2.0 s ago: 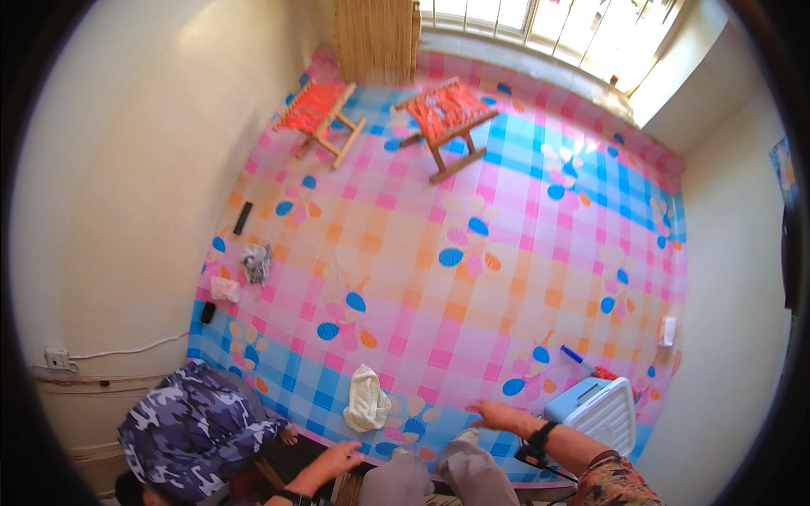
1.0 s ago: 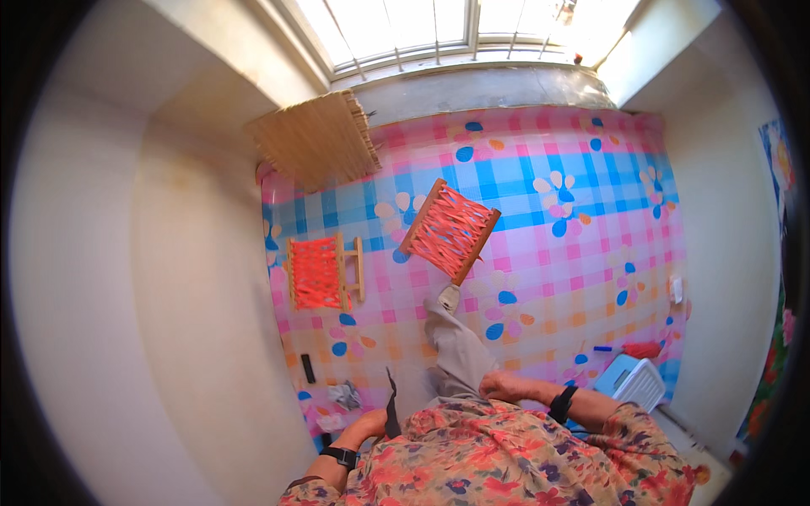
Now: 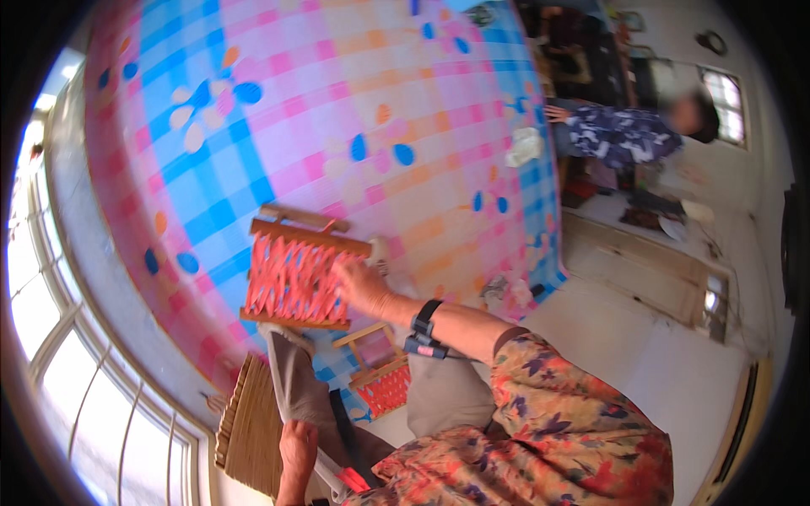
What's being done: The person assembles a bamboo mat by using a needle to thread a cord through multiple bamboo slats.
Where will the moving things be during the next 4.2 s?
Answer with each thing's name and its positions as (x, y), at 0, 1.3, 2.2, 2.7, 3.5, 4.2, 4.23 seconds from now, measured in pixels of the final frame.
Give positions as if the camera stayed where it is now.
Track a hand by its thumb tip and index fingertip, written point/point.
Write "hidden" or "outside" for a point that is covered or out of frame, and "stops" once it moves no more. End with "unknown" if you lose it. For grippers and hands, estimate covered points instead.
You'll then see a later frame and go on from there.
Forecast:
bamboo slat mat: (253, 428) (253, 428) (253, 428) (253, 428) (264, 442) (256, 501) outside
dark wooden folding stool with red webbing: (301, 276) (306, 300) (297, 281) (295, 269) (282, 226) (293, 273) (294, 274)
light wooden folding stool with red webbing: (383, 379) (399, 402) (356, 333) stops
left hand: (311, 431)/(311, 426) (289, 357)/(276, 344) (258, 350)/(248, 333) (272, 440)/(263, 438) (254, 474)/(245, 478) outside outside
right hand: (339, 288)/(335, 268) (394, 401)/(385, 394) (333, 348)/(317, 336) (324, 298)/(301, 299) (325, 249)/(297, 243) (342, 290)/(328, 279) (345, 290)/(332, 279)

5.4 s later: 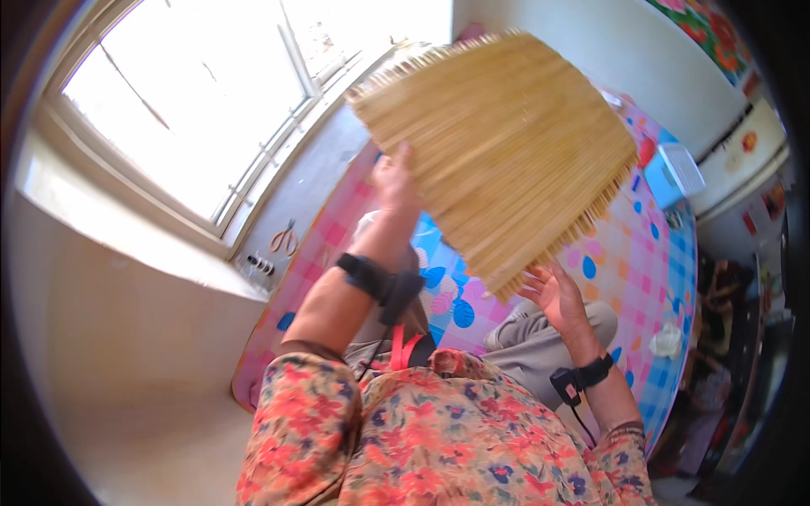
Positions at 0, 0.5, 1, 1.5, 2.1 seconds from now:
bamboo slat mat: (500, 152) (487, 205) (492, 194) stops
left hand: (406, 142)/(406, 157) (429, 212)/(430, 217) (429, 231)/(424, 232) (349, 310)/(345, 319) (411, 298)/(411, 294)
right hand: (554, 259)/(536, 258) (537, 275)/(529, 273) (533, 285)/(530, 280) (568, 298)/(562, 286) (545, 315)/(544, 304)

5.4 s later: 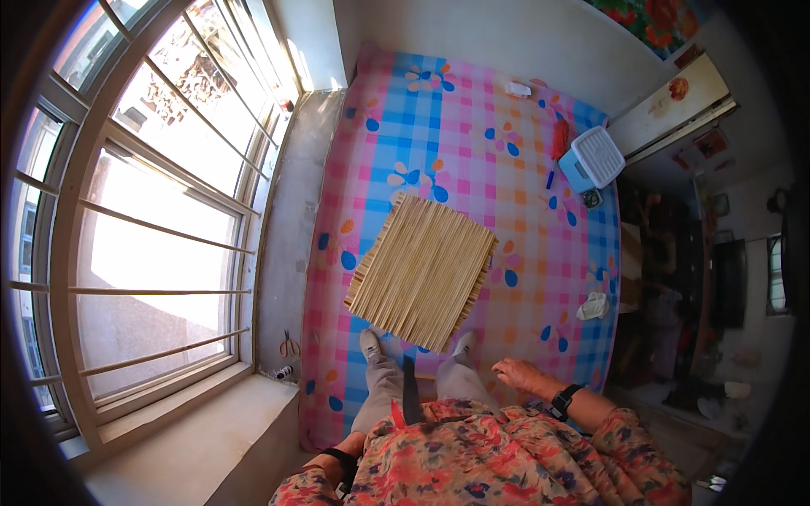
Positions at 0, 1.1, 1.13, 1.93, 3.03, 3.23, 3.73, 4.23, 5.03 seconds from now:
left hand: (383, 439)/(385, 431) (361, 486)/(363, 481) (357, 489)/(359, 484) (380, 442)/(380, 435) (363, 427)/(358, 430) (376, 383)/(373, 379) (375, 363)/(373, 359) (369, 365)/(364, 366) (401, 356)/(402, 357)
right hand: (498, 377)/(493, 370) (486, 405)/(484, 398) (486, 407)/(484, 400) (488, 438)/(489, 432) (504, 429)/(503, 429) (487, 370)/(483, 363) (483, 344)/(483, 337) (486, 350)/(485, 346) (461, 357)/(457, 352)

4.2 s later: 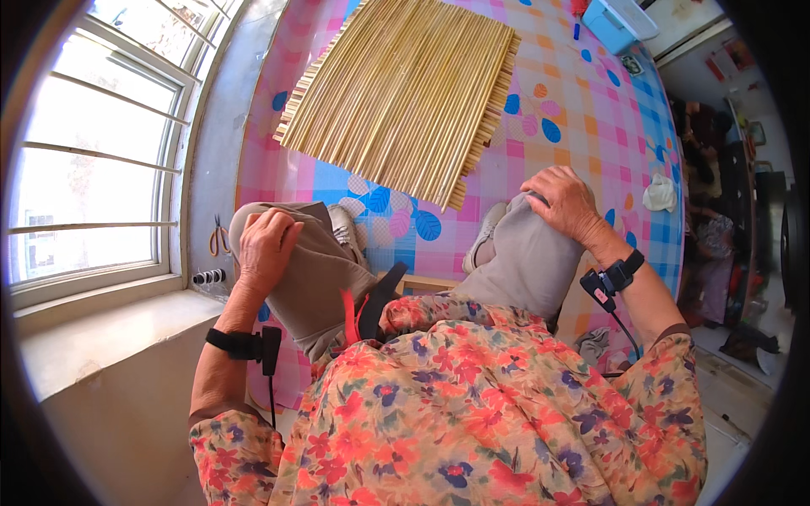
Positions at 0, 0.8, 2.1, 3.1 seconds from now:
left hand: (296, 224)/(287, 225) (346, 183)/(351, 191) (394, 128)/(388, 92) (352, 154)/(362, 106)
right hand: (533, 198)/(531, 189) (483, 195)/(475, 185) (445, 148)/(414, 78) (424, 164)/(394, 125)

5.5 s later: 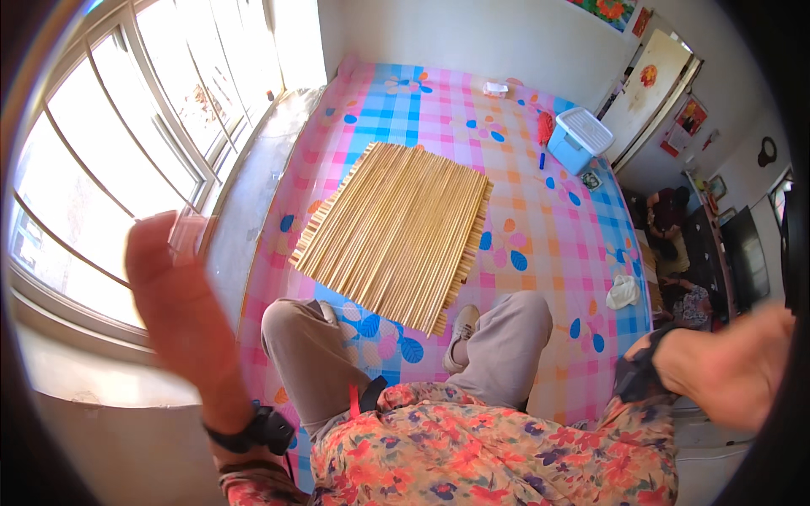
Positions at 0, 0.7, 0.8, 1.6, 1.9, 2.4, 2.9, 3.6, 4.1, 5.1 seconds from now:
bamboo slat mat: (395, 230) (395, 230) (400, 225) (417, 227) (413, 229) (427, 264) (448, 265) (443, 221) (453, 238) (454, 252)
needle with white cord: hidden hidden hidden hidden hidden hidden hidden (437, 288) (454, 299) hidden
left hand: (192, 254)/(192, 224) (350, 302)/(356, 305) (352, 298)/(359, 301) (380, 298)/(381, 299) (377, 301)/(400, 266) (389, 311)/(405, 292) (410, 330)/(426, 308) (410, 269)/(415, 246) (422, 301)/(433, 275) (403, 331)/(410, 309)

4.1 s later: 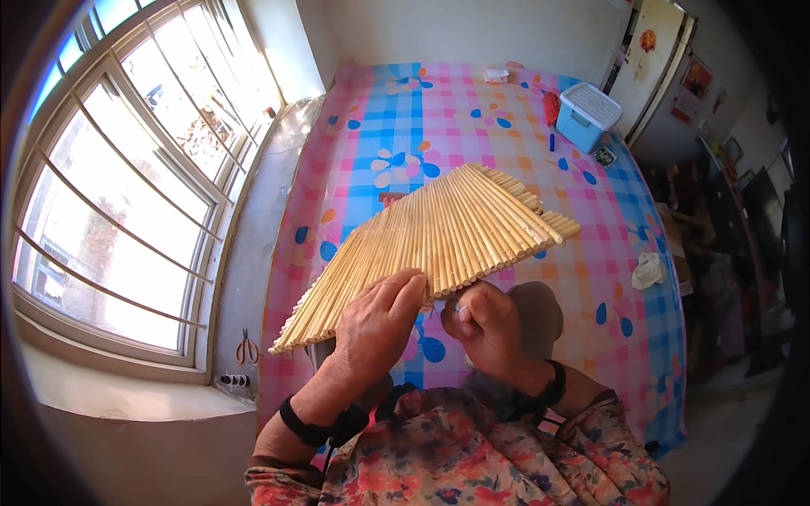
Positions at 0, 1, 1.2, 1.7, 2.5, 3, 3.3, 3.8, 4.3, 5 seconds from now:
bamboo slat mat: (418, 243) (424, 259) (424, 258) (423, 258) (412, 225) (382, 182) (381, 178) (388, 175) (402, 181) (416, 186)
needle with white cord: (440, 302) hidden hidden hidden (475, 278) (556, 254) (606, 259) (645, 280) (682, 244) (499, 234)
left hand: (413, 305)/(419, 278) (398, 337)/(400, 315) (394, 339)/(401, 318) (406, 334)/(406, 309) (387, 264)/(380, 239) (335, 194)/(330, 158) (346, 181)/(344, 148) (358, 175)/(358, 141) (393, 181)/(387, 147) (405, 182)/(406, 153)
right hand: (476, 299)/(467, 320) (480, 328)/(472, 346) (478, 329)/(470, 347) (473, 324)/(468, 344) (481, 279)/(476, 288) (563, 258)/(558, 255) (609, 257)/(607, 258) (647, 287)/(643, 285) (701, 261)/(699, 250) (497, 236)/(512, 168)

